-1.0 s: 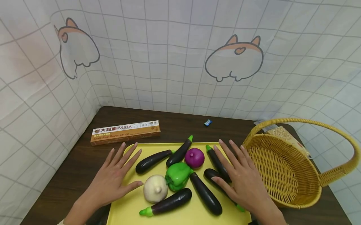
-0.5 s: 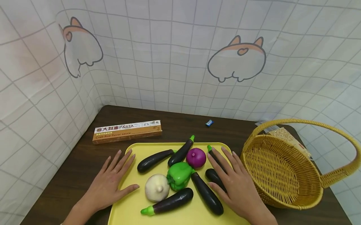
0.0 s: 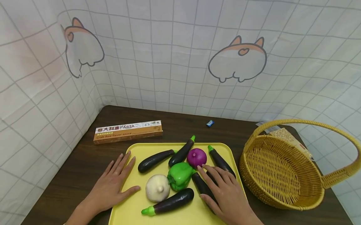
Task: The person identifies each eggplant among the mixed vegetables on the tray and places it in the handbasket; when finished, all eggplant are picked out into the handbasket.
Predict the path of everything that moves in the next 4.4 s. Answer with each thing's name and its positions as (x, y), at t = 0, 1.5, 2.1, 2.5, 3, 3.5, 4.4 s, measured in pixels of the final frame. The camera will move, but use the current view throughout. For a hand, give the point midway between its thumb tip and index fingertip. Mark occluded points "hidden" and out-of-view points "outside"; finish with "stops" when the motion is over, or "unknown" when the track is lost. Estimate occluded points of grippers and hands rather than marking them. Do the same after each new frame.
dark purple eggplant with green stem: (206, 191) (205, 194) (207, 194) (212, 189) (237, 178) (267, 170) (280, 153)
right hand: (198, 178) (200, 185) (201, 185) (206, 182) (229, 170) (256, 163) (268, 147)

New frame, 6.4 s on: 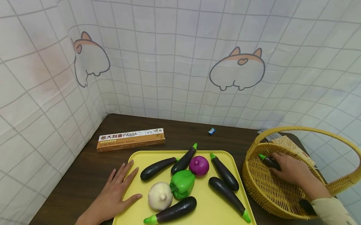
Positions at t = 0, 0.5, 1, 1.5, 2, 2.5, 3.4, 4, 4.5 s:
right hand: (265, 161) (264, 157) (260, 154) (254, 157) (241, 165) (219, 176) (185, 201) (177, 209) (174, 215)

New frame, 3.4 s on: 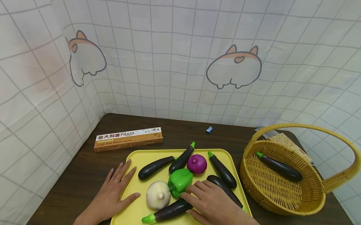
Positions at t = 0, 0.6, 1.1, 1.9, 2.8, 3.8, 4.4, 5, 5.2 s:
dark purple eggplant with green stem: (171, 210) (171, 212) (172, 217) (170, 220) (181, 215) (209, 185) (231, 169) (253, 163) (258, 163)
right hand: (183, 200) (175, 208) (172, 213) (168, 219) (179, 211) (202, 183) (223, 167) (245, 162) (250, 163)

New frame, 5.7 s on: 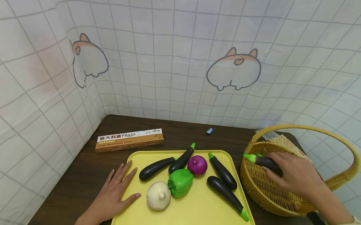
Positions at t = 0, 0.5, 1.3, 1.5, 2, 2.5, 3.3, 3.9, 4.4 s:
dark purple eggplant with green stem: (270, 164) (278, 165) (273, 160) (272, 161) (271, 163) (269, 169) stops
right hand: (261, 164) (268, 164) (265, 159) (263, 159) (262, 161) (261, 163) (261, 163) (251, 170) (232, 180)

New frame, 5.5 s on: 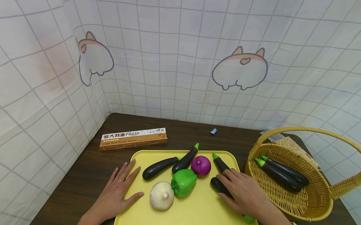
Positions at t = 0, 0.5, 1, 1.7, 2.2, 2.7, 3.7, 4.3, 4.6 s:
dark purple eggplant with green stem: (227, 194) (225, 197) (222, 203) (224, 201) (228, 198) (250, 185) (277, 169) (271, 173) (271, 176)
right hand: (215, 182) (211, 186) (206, 193) (208, 192) (211, 188) (232, 176) (257, 158) (253, 162) (252, 163)

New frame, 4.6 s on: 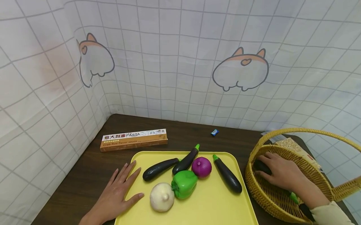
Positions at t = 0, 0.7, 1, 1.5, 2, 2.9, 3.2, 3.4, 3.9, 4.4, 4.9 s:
dark purple eggplant with green stem: (228, 174) (228, 174) (228, 174) (228, 174) (228, 174) (225, 173) (225, 173) (225, 174) (227, 172) (237, 171) (250, 172)
right hand: (253, 164) (252, 163) (254, 163) (240, 170) (219, 169) (217, 165) (217, 165) (219, 165) (219, 163) (227, 163) (240, 164)

